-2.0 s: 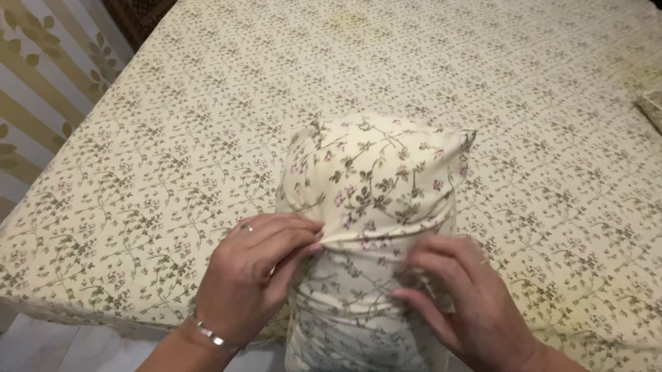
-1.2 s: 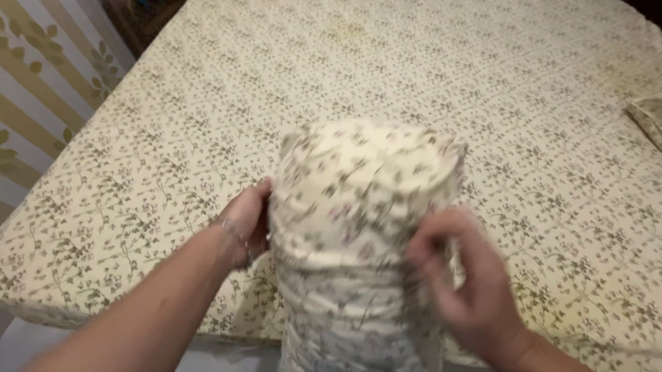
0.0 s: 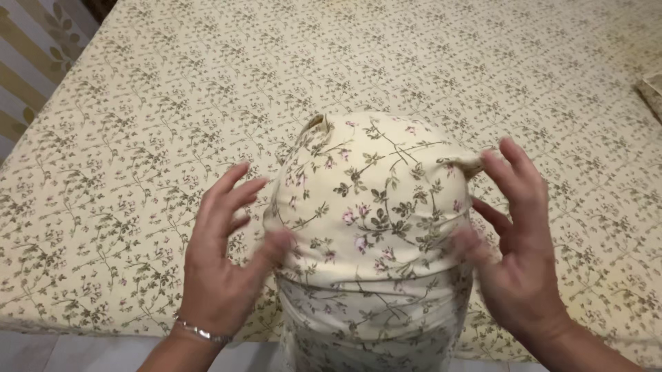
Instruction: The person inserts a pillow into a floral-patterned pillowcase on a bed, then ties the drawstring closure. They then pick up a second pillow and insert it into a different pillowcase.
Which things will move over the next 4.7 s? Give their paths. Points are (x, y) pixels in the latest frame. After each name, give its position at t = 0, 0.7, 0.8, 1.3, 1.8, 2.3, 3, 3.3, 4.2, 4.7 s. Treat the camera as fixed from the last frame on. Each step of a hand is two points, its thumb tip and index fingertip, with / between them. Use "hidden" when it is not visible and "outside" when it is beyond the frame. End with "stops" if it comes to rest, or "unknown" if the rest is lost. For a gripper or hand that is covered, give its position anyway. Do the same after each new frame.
floral drawstring pillowcase: (372, 243) (381, 246) (380, 246) (378, 238) (367, 230) (370, 238) (369, 246) (371, 246) (387, 244) (369, 241)
left hand: (280, 227)/(265, 189) (325, 211)/(332, 200) (317, 216)/(330, 207) (327, 170)/(318, 146) (286, 91)/(316, 136) (283, 229)/(268, 191) (303, 246)/(307, 228) (294, 256)/(300, 242) (285, 168)/(291, 187) (281, 223)/(284, 230)
right hand: (466, 218)/(484, 159) (432, 223)/(421, 211) (419, 211)/(410, 199) (414, 170)/(430, 144) (465, 118)/(425, 158) (450, 234)/(460, 182) (441, 263)/(441, 250) (423, 280)/(418, 265) (420, 340)/(417, 326) (460, 197)/(443, 207)

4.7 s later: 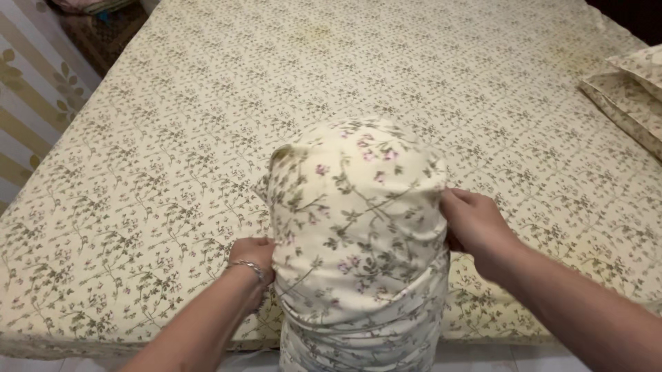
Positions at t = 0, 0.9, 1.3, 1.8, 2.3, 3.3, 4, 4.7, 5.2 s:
floral drawstring pillowcase: (359, 248) (358, 246) (358, 241) (346, 241) (358, 238) (364, 254) (363, 239) (348, 261) (364, 230)
left hand: (274, 239)/(278, 246) (335, 211)/(327, 178) (328, 216)/(324, 209) (321, 287)/(317, 282) (264, 268)/(271, 257) (287, 258)/(288, 258) (289, 248)/(289, 237) (285, 339)/(286, 335) (239, 140)/(263, 169)
right hand: (438, 198)/(425, 210) (383, 206)/(386, 182) (399, 222)/(403, 214) (372, 297)/(377, 279) (387, 326)/(394, 319) (425, 241)/(419, 249) (419, 219)/(423, 209) (410, 336)/(402, 322) (462, 128)/(443, 153)

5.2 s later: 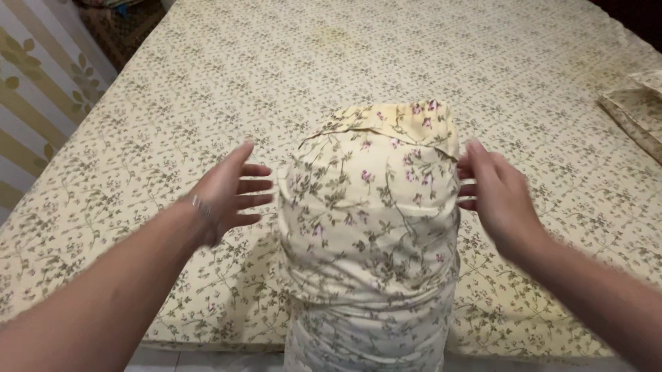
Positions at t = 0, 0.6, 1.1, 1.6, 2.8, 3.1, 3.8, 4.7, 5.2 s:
floral drawstring pillowcase: (370, 240) (380, 264) (387, 340) (382, 351) (398, 301) (397, 309) (370, 314) (382, 299) (382, 292)
beige and white bolster pillow: (363, 170) (378, 161) (395, 282) (374, 301) hidden hidden hidden hidden hidden
left hand: (248, 145)/(271, 175) (337, 292)/(262, 207) outside/(287, 274) outside/(281, 300) (454, 177)/(450, 201) (380, 243)/(373, 263) (347, 143)/(357, 153) (374, 123)/(380, 120) (356, 149)/(371, 168)
right hand: (475, 141)/(454, 165) (457, 224)/(410, 221) (449, 310)/(418, 253) (452, 261)/(457, 268) outside outside (334, 250)/(344, 254) (382, 168)/(378, 170) (370, 169)/(363, 147)

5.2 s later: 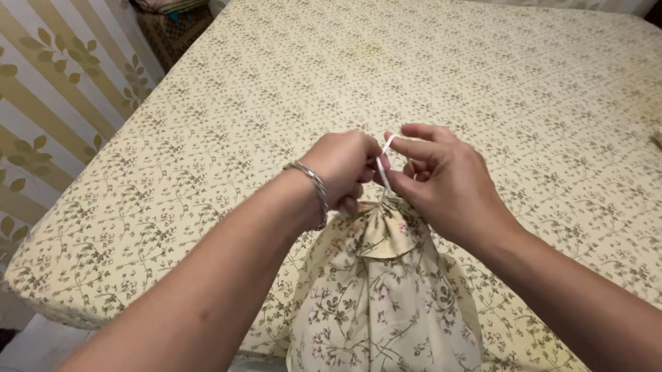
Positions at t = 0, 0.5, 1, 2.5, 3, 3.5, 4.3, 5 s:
floral drawstring pillowcase: (383, 295) (378, 289) (378, 289) (382, 288) (378, 291) (371, 321) (364, 259) (348, 259)
left hand: (372, 153)/(385, 172) (325, 178)/(314, 206) (333, 179)/(323, 203) (403, 153)/(391, 172) (329, 197)/(320, 197) outside/(307, 281) (298, 244)/(259, 234) (308, 285)/(287, 248)
right hand: (384, 173)/(380, 152) (473, 163)/(466, 175) (490, 131)/(479, 148) (393, 169)/(383, 159) (461, 223)/(457, 200) (441, 367)/(439, 334) (425, 265)/(434, 268) (391, 314)/(392, 304)

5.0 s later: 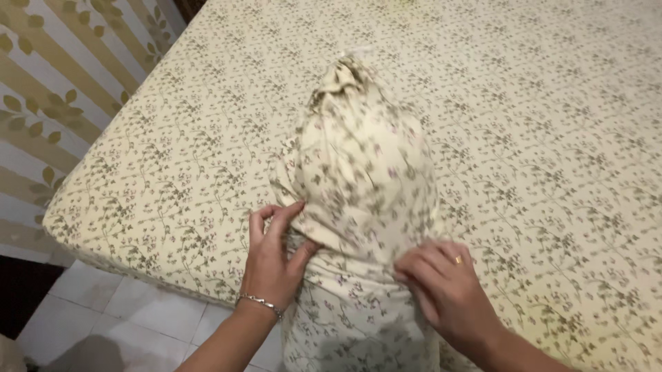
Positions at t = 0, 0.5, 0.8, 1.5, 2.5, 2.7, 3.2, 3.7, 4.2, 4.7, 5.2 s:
floral drawstring pillowcase: (360, 222) (356, 222) (330, 210) (315, 208) (303, 172) (294, 186) (320, 190) (327, 167) (321, 137) (328, 118) (327, 98)
beige and white bolster pillow: hidden hidden hidden outside (467, 287) (452, 297) (475, 286) (484, 241) (470, 222) (503, 183) (508, 176)
left hand: (319, 244)/(300, 208) (296, 256)/(286, 267) (278, 238)/(263, 232) (271, 223)/(256, 242) (350, 186)/(294, 158) (314, 178)/(279, 166) (379, 194)/(380, 192) (318, 210)/(287, 205) (335, 190)/(328, 198) (369, 203)/(354, 167) (383, 169)/(355, 166)
right hand: (399, 278)/(402, 269) (403, 282)/(413, 271) (378, 214)/(400, 217) (416, 342)/(422, 323) (440, 214)/(446, 222) (442, 234)/(441, 210) (451, 233)/(454, 214) (481, 158)/(482, 173) (454, 239)/(442, 155) (471, 264)/(476, 179) (502, 116)/(498, 117)

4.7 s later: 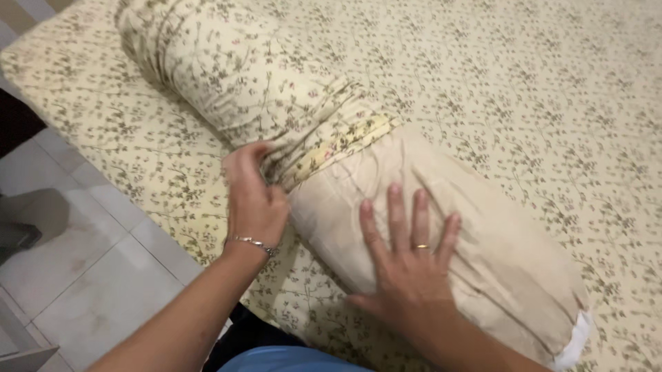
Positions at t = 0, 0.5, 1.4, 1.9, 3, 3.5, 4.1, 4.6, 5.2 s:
floral drawstring pillowcase: (253, 83) (252, 60) (289, 103) (290, 89) (354, 143) (336, 128) (334, 179) (339, 200) (350, 201)
beige and white bolster pillow: (403, 217) (417, 213) (407, 284) (396, 247) (445, 295) hidden hidden hidden hidden
left hand: (272, 186)/(268, 144) (308, 159)/(287, 146) (357, 227)/(352, 200) (300, 182)/(297, 176) (298, 103)/(273, 78) (276, 120)/(274, 121) (288, 235)/(286, 234) (260, 208)/(276, 220) (271, 225)/(254, 190)
right hand: (333, 284)/(367, 200) (416, 145)/(421, 146) (356, 223)/(370, 192) (387, 238)/(399, 194) (362, 69)/(357, 30) (372, 82)/(372, 89) (382, 175)/(379, 180) (385, 156)/(385, 174) (395, 174)/(395, 157)

